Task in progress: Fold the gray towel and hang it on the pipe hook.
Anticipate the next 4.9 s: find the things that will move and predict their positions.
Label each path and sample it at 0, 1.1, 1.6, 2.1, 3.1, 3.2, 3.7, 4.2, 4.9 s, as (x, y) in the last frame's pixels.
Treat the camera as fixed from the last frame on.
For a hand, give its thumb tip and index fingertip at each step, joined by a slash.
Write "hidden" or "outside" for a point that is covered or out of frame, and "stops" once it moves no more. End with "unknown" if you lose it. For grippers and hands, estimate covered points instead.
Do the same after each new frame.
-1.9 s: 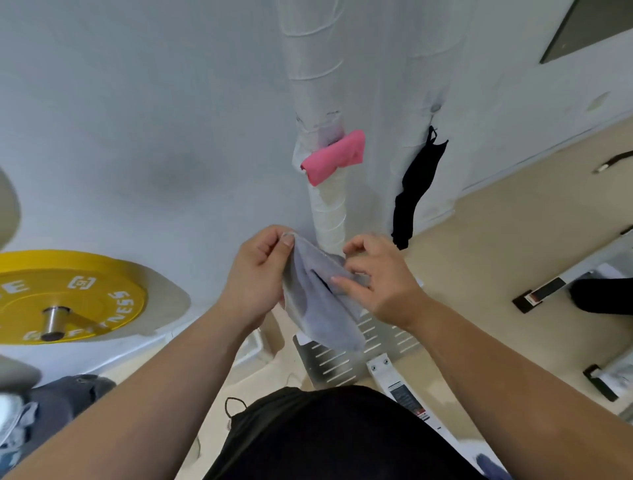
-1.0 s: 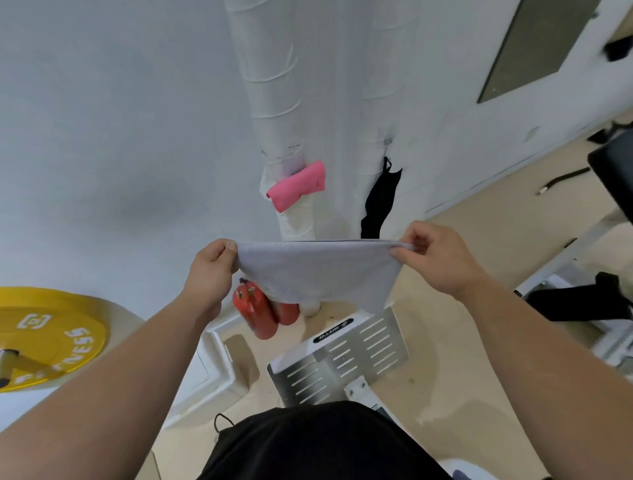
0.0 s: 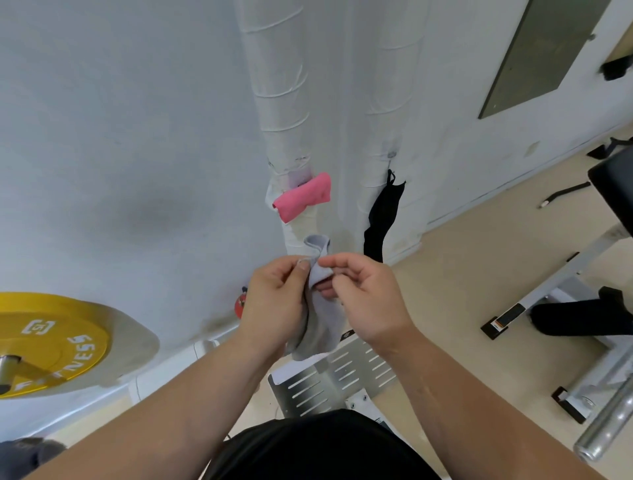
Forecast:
gray towel: (318, 302) (328, 308) (344, 277) (366, 271) (335, 270) (339, 276) (348, 267) (337, 283) (309, 209)
left hand: (301, 262)/(321, 269) (309, 257)/(322, 265) (301, 225)/(313, 214) (360, 236)/(385, 189) (264, 247)/(279, 219) (271, 256)/(289, 224) (360, 267)/(351, 235) (319, 267)/(337, 217) (283, 208)/(282, 187)
right hand: (332, 276)/(319, 265) (352, 274)/(364, 268) (372, 239)/(387, 241) (381, 227)/(387, 189) (406, 270)/(400, 265) (402, 266)/(402, 262) (355, 261)/(354, 243) (346, 260)/(359, 206) (331, 207)/(320, 192)

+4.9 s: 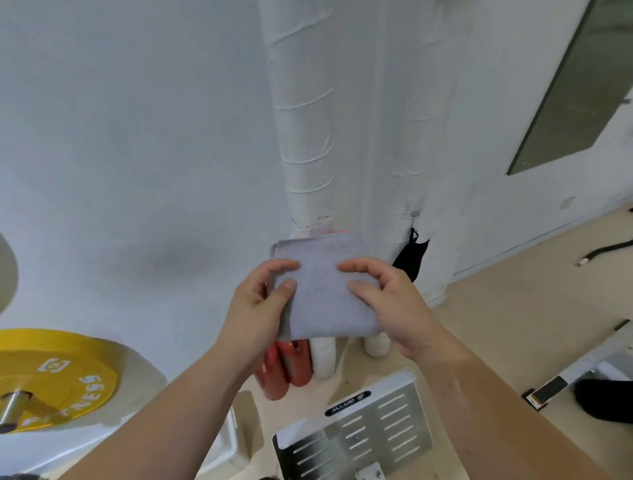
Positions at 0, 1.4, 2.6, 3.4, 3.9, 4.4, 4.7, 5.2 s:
gray towel: (324, 287) outside outside outside outside outside outside hidden
left hand: (298, 284)/(299, 264) outside outside outside outside (258, 42)/outside (290, 254)/(290, 210) outside
right hand: (348, 285)/(337, 271) outside outside outside outside (317, 37)/outside (332, 263)/(360, 225) outside

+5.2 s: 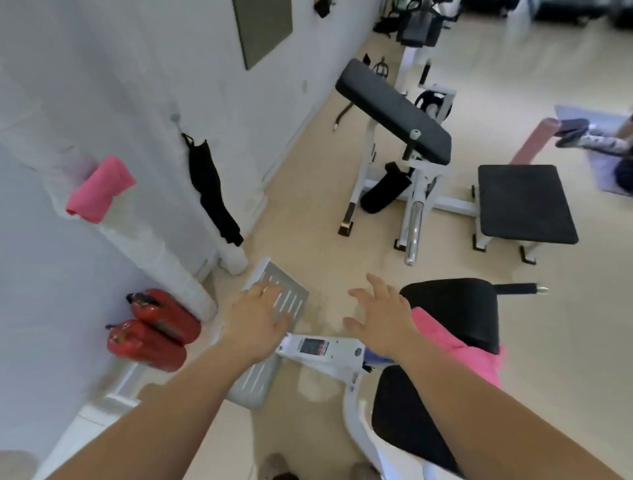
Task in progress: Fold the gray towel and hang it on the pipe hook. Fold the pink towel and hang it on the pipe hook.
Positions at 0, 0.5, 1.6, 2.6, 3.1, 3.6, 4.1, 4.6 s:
pink towel: (460, 348) (460, 348) (463, 354) (425, 432) outside outside (72, 474) (78, 430)
left hand: (290, 312)/(279, 287) (432, 380)/(420, 352) (424, 359)/(433, 358) (403, 355)/(424, 359) outside outside outside (56, 396)/(72, 386)
right hand: (344, 317)/(348, 289) (464, 378)/(469, 359) (461, 383)/(464, 374) (434, 369)/(410, 360) (186, 469)/(194, 475) (143, 394)/(146, 412) (182, 342)/(178, 335) (73, 394)/(49, 397)

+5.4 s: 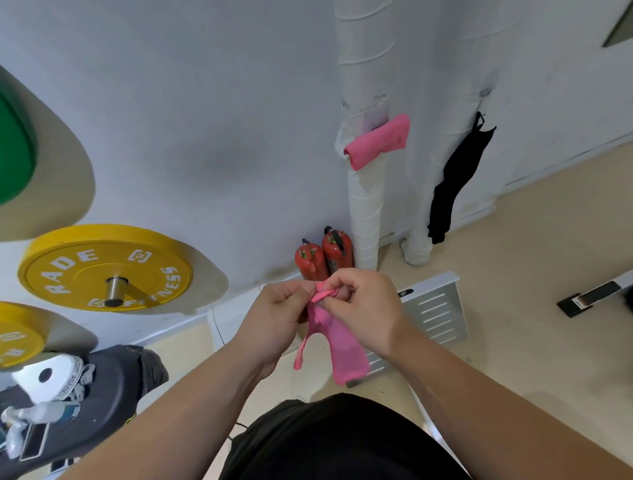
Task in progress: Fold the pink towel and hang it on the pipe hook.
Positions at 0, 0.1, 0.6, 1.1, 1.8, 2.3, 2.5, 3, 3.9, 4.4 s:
pink towel: (332, 335) (343, 335) (339, 322) (344, 304) (343, 295) (333, 292) (344, 290) (349, 309) (363, 282) (356, 311)
left hand: (309, 285)/(332, 290) (323, 292)/(341, 285) (317, 280)/(338, 279) (262, 242)/(285, 240) (275, 254)/(300, 247) (249, 255)/(269, 258) (256, 266)/(273, 268) (261, 277)/(269, 279) (274, 259)/(287, 262) (327, 275)/(343, 274)
right hand: (319, 299)/(320, 297) (327, 297)/(330, 297) (326, 287)/(343, 294) (361, 285)/(377, 282) (423, 279)/(422, 279) (408, 286)/(415, 290) (422, 277)/(431, 276) (428, 290)/(428, 286) (449, 248)/(458, 254) (374, 270)/(381, 274)

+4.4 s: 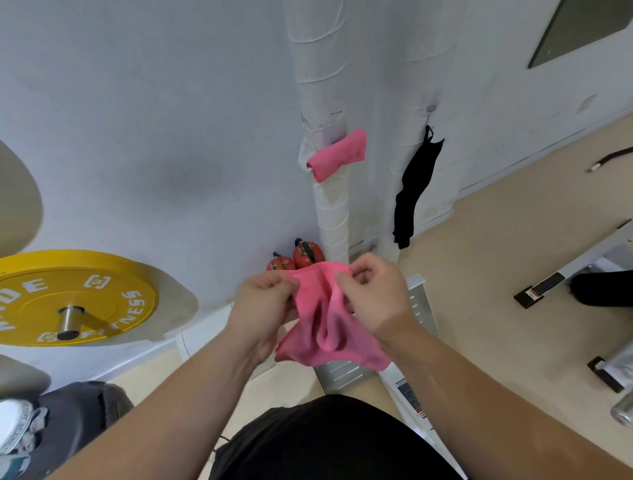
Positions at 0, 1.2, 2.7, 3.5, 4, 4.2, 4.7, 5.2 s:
pink towel: (324, 319) (294, 282) (183, 246) (181, 274) (194, 255) (207, 263) (185, 255) (180, 241)
left hand: (294, 285)/(309, 283) (248, 238)/(265, 242) (123, 229)/(140, 215) (195, 246)/(201, 247) (191, 231)/(190, 230) (164, 243)/(178, 222) (174, 246)/(161, 213) (178, 244)/(161, 208)
right hand: (339, 277)/(345, 281) (324, 252)/(340, 247) (241, 244)/(243, 241) (196, 249)/(192, 243) (193, 252)/(203, 250) (247, 241)/(248, 248) (197, 239)/(200, 226) (194, 270)/(183, 232)

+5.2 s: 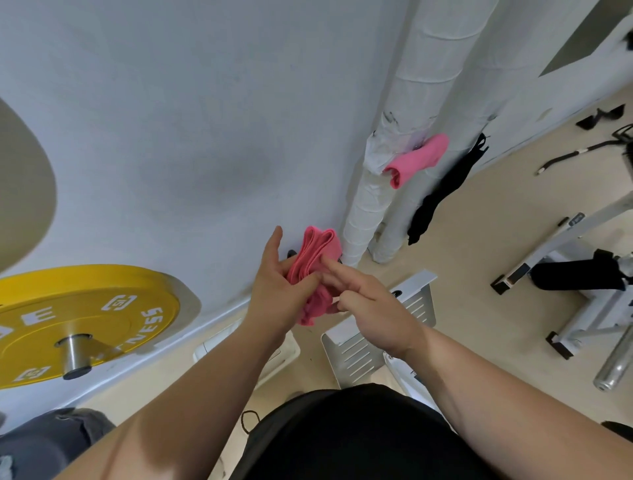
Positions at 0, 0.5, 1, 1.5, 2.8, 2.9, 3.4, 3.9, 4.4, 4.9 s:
pink towel: (316, 269) (350, 312) (413, 259) (516, 180) (586, 22) outside outside hidden hidden hidden
left hand: (319, 274)/(278, 225) (331, 287)/(350, 248) (372, 240)/(363, 208) (515, 207)/(501, 150) (557, 33)/outside outside outside unknown
right hand: (343, 305)/(319, 257) (360, 293)/(354, 249) (445, 243)/(440, 214) (525, 207)/(516, 153) (612, 21)/(624, 8) outside outside unknown

